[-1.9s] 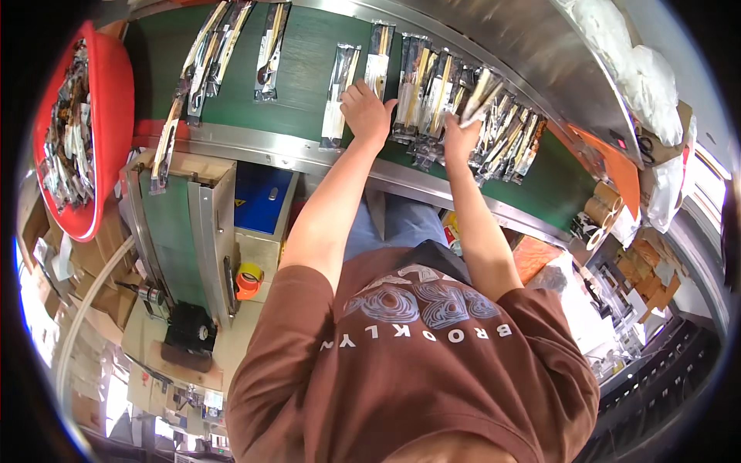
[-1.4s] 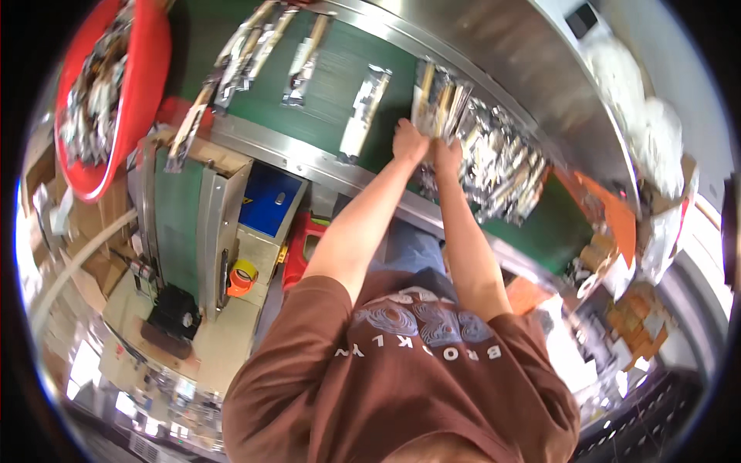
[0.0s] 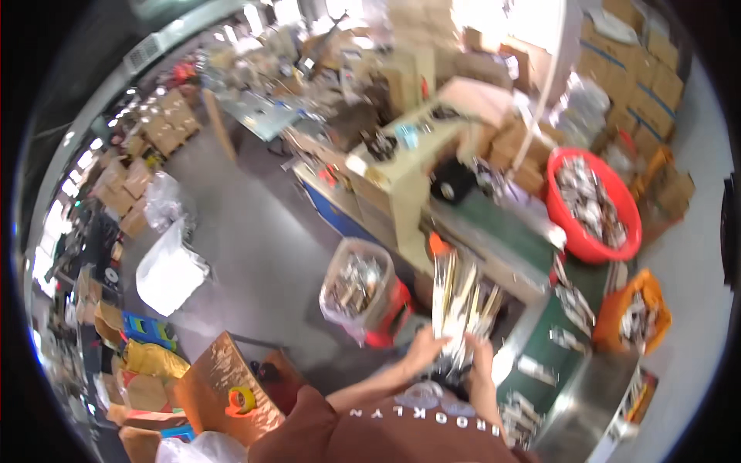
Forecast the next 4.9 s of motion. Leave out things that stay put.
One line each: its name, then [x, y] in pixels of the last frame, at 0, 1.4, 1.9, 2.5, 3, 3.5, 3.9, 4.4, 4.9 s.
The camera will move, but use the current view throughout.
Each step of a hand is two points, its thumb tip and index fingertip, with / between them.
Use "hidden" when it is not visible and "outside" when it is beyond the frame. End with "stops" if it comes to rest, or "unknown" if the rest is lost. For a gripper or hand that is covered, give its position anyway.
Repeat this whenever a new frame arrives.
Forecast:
bunch of wrapped chopstick packets: [463, 310] [516, 323] [512, 325] [517, 326] [546, 325] [586, 300] [604, 155] hidden hidden
wrapped cutlery packet: [537, 370] [537, 370] [537, 370] [537, 370] [537, 370] [537, 370] [537, 370] [537, 370] [520, 371]
wrapped cutlery packet: [558, 264] [558, 264] [558, 264] [558, 264] [558, 264] [558, 264] [558, 264] [550, 273] [576, 281]
left hand: [448, 337]/[447, 327] [479, 346]/[485, 338] [485, 349]/[487, 336] [496, 357]/[499, 340] [526, 345]/[532, 336] [579, 319]/[581, 314] [598, 183]/[595, 163] [551, 269]/[557, 263] [573, 316]/[581, 309]
right hand: [466, 334]/[468, 326] [515, 345]/[519, 333] [522, 344]/[523, 334] [525, 346]/[521, 339] [549, 352]/[548, 343] [587, 318]/[578, 313] [573, 336]/[568, 336] [533, 376]/[528, 376] [509, 367]/[502, 374]

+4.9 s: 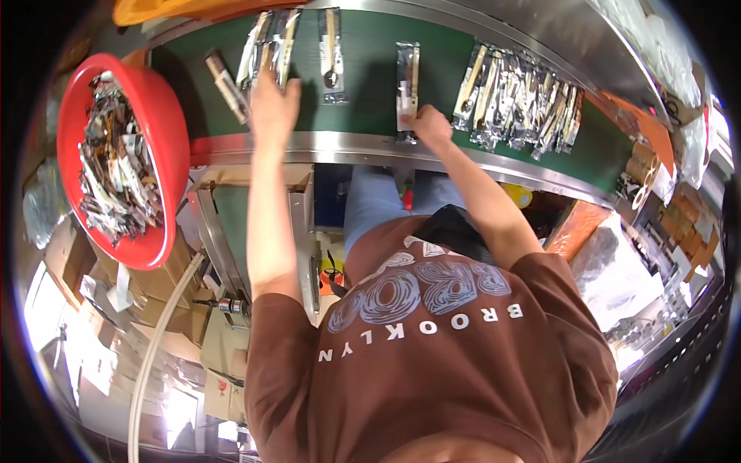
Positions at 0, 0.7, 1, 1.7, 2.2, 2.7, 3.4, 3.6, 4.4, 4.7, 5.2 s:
large pile of wrapped cutlery packets: [519, 102] [519, 102] [519, 102] [537, 112] [526, 106] [522, 106] [504, 106] [506, 105] [505, 96] stops
wrapped cutlery packet: [408, 91] [471, 81] [447, 82] [447, 82] hidden hidden hidden hidden hidden hidden hidden
left hand: [300, 82]/[276, 66] [254, 120]/[243, 110] [158, 110]/[134, 106] [431, 137]/[419, 117] [431, 132]/[419, 110] [433, 130]/[420, 108] [429, 135]/[421, 115] [432, 136]/[423, 114] [416, 138]/[403, 117] [388, 128]/[376, 120] [376, 59]/[365, 43]
right hand: [411, 118]/[422, 120] [454, 111]/[474, 111] [452, 115]/[467, 110] [494, 130]/[501, 120] [490, 130]/[510, 120] [491, 131]/[497, 123] [494, 128]/[505, 112] [520, 128]/[530, 123] [582, 15]/[584, 4] outside unknown

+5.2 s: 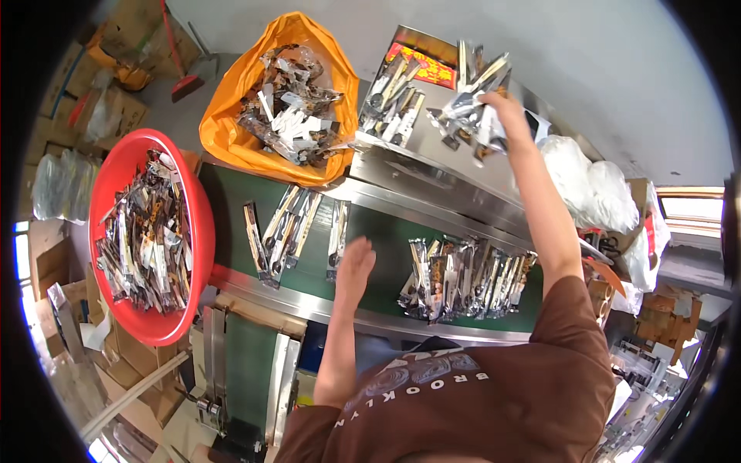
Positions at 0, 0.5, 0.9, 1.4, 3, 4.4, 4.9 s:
large pile of wrapped cutlery packets: [465, 280] [465, 280] [465, 280] [465, 280] [465, 280] [488, 308] [486, 277]
bunch of wrapped cutlery packets: [475, 102] [455, 283] [446, 288] [447, 304] [318, 258] hidden hidden
left hand: [372, 256]/[366, 241] [431, 283]/[440, 270] [441, 295]/[446, 291] [424, 297]/[430, 290] [337, 268]/[334, 254] [485, 309]/[466, 294] [484, 267]/[478, 263]
right hand: [481, 98]/[478, 96] [472, 278]/[469, 260] [474, 276]/[471, 265] [469, 276]/[452, 268] [374, 91]/[392, 104] [488, 300]/[484, 297] [487, 258]/[482, 265]

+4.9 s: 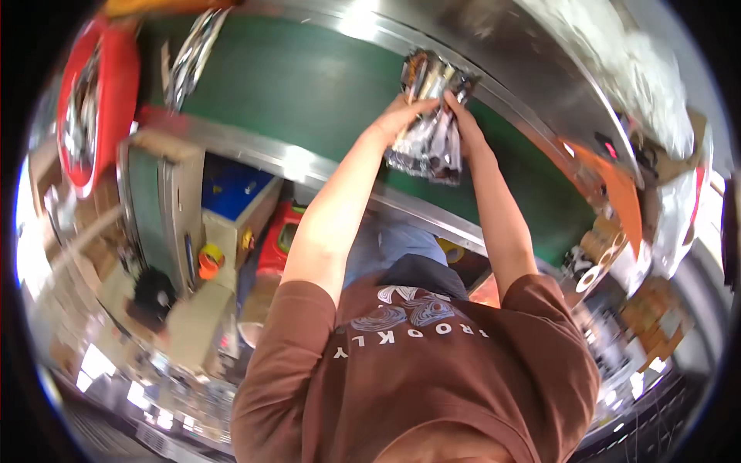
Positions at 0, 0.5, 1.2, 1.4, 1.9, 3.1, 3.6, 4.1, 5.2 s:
large pile of wrapped cutlery packets: [432, 118] [277, 267] [275, 317] [279, 324] [290, 302] hidden hidden hidden hidden
clear plastic bag of cutlery packets: hidden [277, 326] [277, 326] [278, 319] [289, 298] [285, 334] [396, 373] [469, 351] [458, 347]
orange tape dispenser with yellow tape: hidden [426, 363] [426, 363] [426, 363] [426, 363] [426, 363] [426, 363] [423, 348] [426, 416]
left hand: [434, 106]/[433, 104] [270, 290]/[276, 274] [277, 317]/[271, 306] [309, 319]/[312, 313] [321, 304]/[333, 294] [279, 335]/[287, 332] [389, 372]/[390, 373] [467, 341]/[472, 337] [465, 342]/[462, 340]
right hand: [445, 99]/[440, 110] [260, 278]/[267, 258] [279, 321]/[288, 332] [269, 316]/[280, 340] [270, 292]/[289, 319] [272, 331]/[272, 334] [373, 389]/[376, 388] [429, 336]/[424, 339] [421, 418]/[424, 414]

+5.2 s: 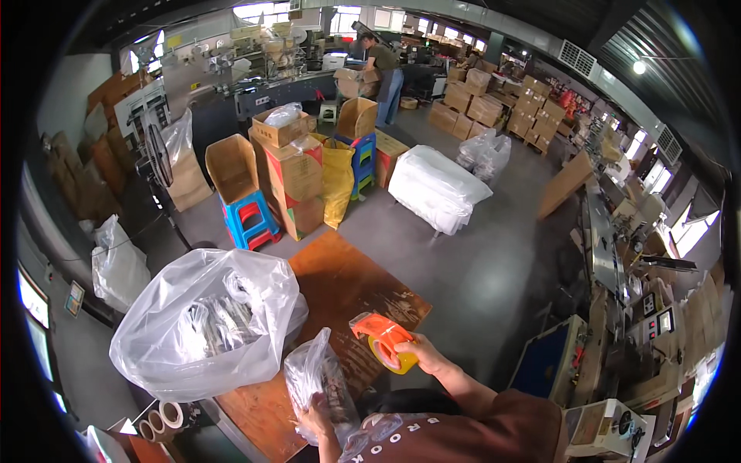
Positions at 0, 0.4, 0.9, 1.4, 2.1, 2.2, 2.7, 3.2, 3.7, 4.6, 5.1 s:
clear plastic bag of cutlery packets: [321, 388] [320, 383] [319, 388] [318, 388] [318, 390] [321, 389] [330, 382] [339, 396] [329, 384] [324, 389] [329, 415]
orange tape dispenser with yellow tape: [388, 343] [508, 192] [404, 301] [403, 304] [412, 315] [419, 314] [360, 351] [290, 390] [350, 377] [367, 347] [367, 347]
left hand: [311, 398]/[315, 396] [303, 395]/[310, 393] [303, 398]/[309, 396] [303, 396]/[312, 396] [303, 398]/[312, 397] [308, 395]/[316, 395] [339, 386]/[345, 386] [336, 378]/[346, 379] [320, 384]/[326, 383] [294, 398]/[289, 403] [231, 410]/[243, 398]
right hand: [398, 347]/[390, 343] [508, 218]/[501, 204] [431, 307]/[416, 306] [428, 311]/[414, 312] [444, 299]/[432, 314] [446, 296]/[436, 311] [377, 327]/[369, 349] [271, 395]/[283, 391] [356, 378]/[356, 367] [337, 377]/[334, 356] [350, 405]/[341, 405]

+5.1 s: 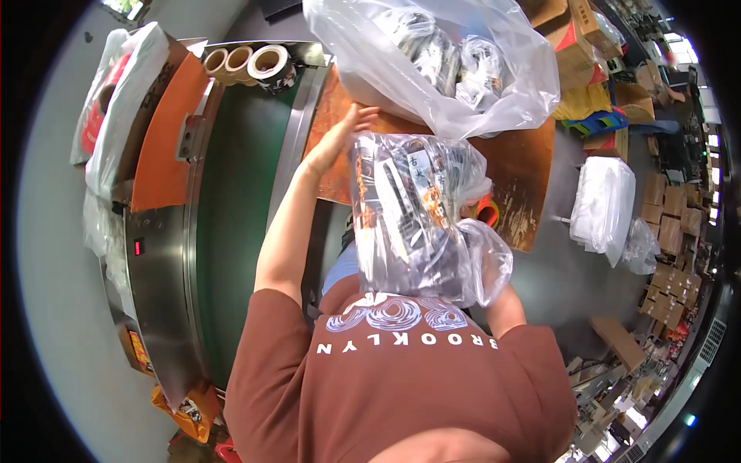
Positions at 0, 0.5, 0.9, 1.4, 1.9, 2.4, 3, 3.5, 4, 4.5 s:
clear plastic bag of cutlery packets: [419, 218] [401, 215] [461, 59] [502, 68] [496, 78] hidden hidden hidden hidden hidden
large translucent plastic sack: [438, 60] [438, 60] [438, 21] [479, 30] outside [208, 16] stops
empty clear plastic bag: hidden hidden hidden hidden hidden [106, 123] [119, 118] [90, 180] [212, 319] [407, 331]
left hand: [360, 112]/[376, 117] [339, 119]/[372, 113] outside outside outside [196, 139]/[195, 130] [169, 210]/[172, 204] [114, 208]/[120, 188] [270, 391]/[273, 388] [445, 355]/[447, 346]
right hand: [456, 237]/[444, 226] [446, 224]/[438, 211] [498, 62]/[489, 55] [508, 64]/[531, 66] [527, 92]/[537, 95] [124, 79]/[127, 76] [112, 97]/[117, 94] [107, 187]/[115, 180] [176, 286]/[182, 289] [361, 342]/[361, 337]

